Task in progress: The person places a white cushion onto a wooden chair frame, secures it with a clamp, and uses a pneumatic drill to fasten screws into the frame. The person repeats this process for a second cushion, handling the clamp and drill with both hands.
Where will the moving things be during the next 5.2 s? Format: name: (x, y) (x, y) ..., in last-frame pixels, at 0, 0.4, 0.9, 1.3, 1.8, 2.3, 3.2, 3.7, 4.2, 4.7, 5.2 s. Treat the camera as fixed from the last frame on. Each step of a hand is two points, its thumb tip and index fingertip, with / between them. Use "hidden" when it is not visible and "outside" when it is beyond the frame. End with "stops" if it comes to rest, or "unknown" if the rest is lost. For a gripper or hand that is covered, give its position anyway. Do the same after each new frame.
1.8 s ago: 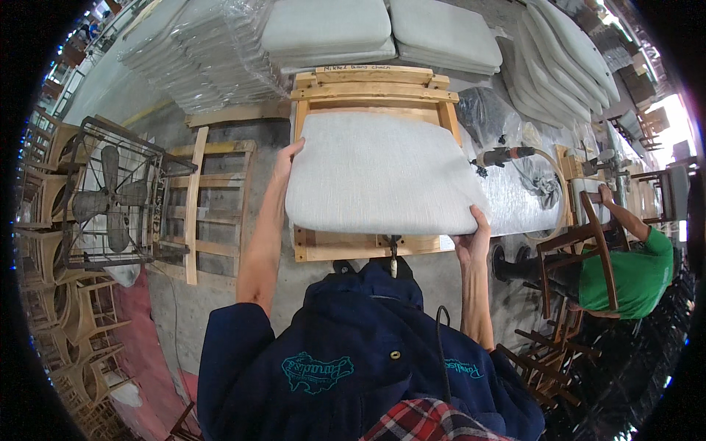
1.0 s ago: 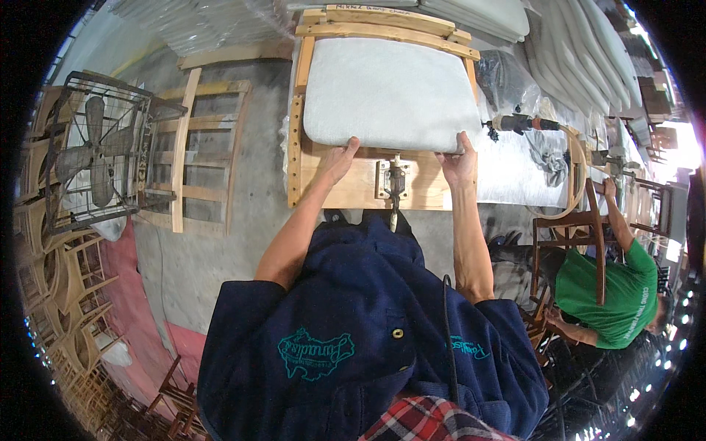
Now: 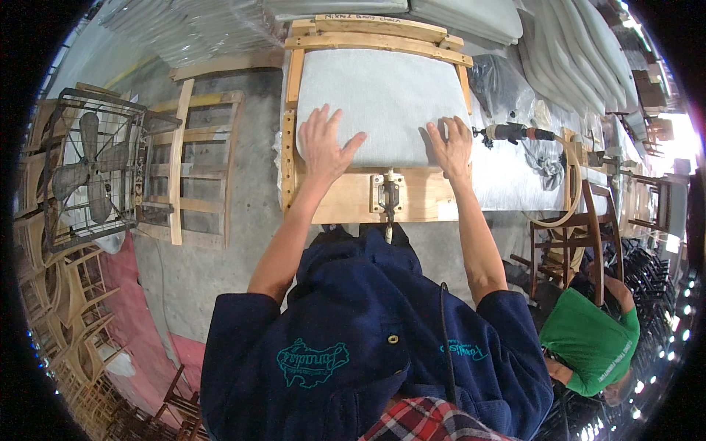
left hand: (361, 138)/(336, 113) (366, 134)/(345, 108) (366, 125)/(346, 100) (366, 130)/(348, 102) (366, 117)/(347, 92) (392, 136)/(381, 110) (399, 128)/(393, 103) stops
right hand: (429, 129)/(447, 119) (414, 114)/(430, 101) (411, 116)/(427, 98) (412, 127)/(426, 105) (404, 113)/(414, 104) (400, 115)/(409, 105) (390, 236)/(392, 233) (389, 233)/(390, 245) (396, 221)/(381, 240) (396, 221)/(382, 243) (394, 229)/(394, 229)

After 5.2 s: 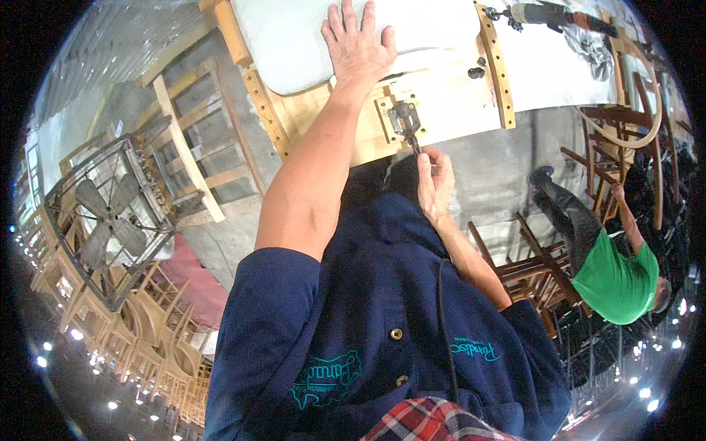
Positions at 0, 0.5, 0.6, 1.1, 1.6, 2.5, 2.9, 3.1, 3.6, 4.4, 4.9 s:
white seat cushion: (355, 26) (296, 38) (289, 34) (285, 37) (293, 45) (291, 46) (290, 46) (285, 41) (286, 42) (349, 34) (357, 24)
metal toggle clamp with lever: (407, 126) (406, 129) (406, 129) (407, 130) (400, 122) (405, 130) (409, 128) (407, 126) (411, 126) (401, 108) (400, 113)
left hand: (390, 30)/(370, 2) (375, 20)/outside (370, 19)/outside (372, 17)/outside (379, 20)/outside unknown
right hand: (422, 155)/(424, 152) (463, 168)/(446, 146) (474, 174)/(454, 146) (480, 179)/(473, 125) (452, 163)/(448, 135) (447, 200)/(429, 161) (419, 205)/(421, 145) (400, 213)/(411, 161) (415, 192)/(431, 143) (386, 108)/(424, 77) (378, 75)/(426, 47)

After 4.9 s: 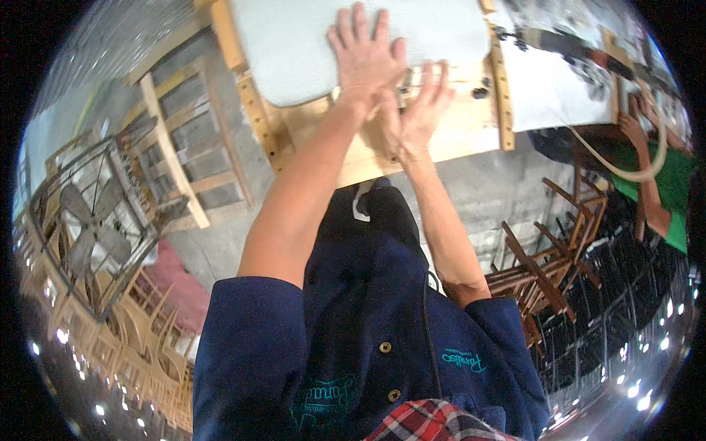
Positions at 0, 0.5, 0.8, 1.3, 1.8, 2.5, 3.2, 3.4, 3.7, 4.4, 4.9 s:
white seat cushion: (359, 33) (348, 12) stops
small black clip: (478, 94) (478, 94) (472, 91) (483, 91) (361, 2) outside outside outside outside outside outside
small black clip: (485, 82) (485, 82) (461, 63) (411, 33) (352, 8) (334, 5) stops
small black clip: (484, 94) (484, 94) (465, 76) (425, 45) (376, 16) (352, 26) stops
left hand: (400, 41)/(382, 11) (381, 40)/(362, 19) (347, 54)/(334, 41) (343, 69)/(334, 58) (338, 20)/(309, 2) (330, 14)/outside stops
right hand: (380, 92)/(432, 64) (472, 97)/(486, 79) (461, 94)/(465, 86) (481, 92)/(481, 88) (379, 8)/(375, 1) outside outside outside outside outside outside

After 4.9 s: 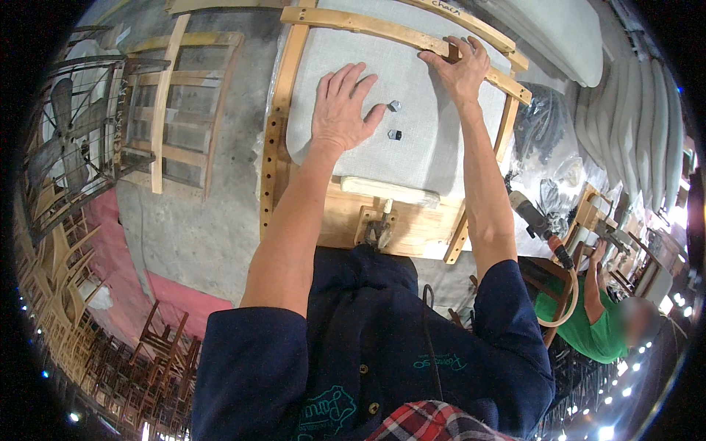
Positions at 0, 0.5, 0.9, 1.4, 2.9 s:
small black clip: (394, 106) (394, 106) (394, 106) (394, 106) (490, 85)
right hand: (421, 57)/(448, 40) (432, 53)/(437, 42) (427, 54)/(436, 46) (429, 55)/(440, 46) (487, 86)/(492, 87)

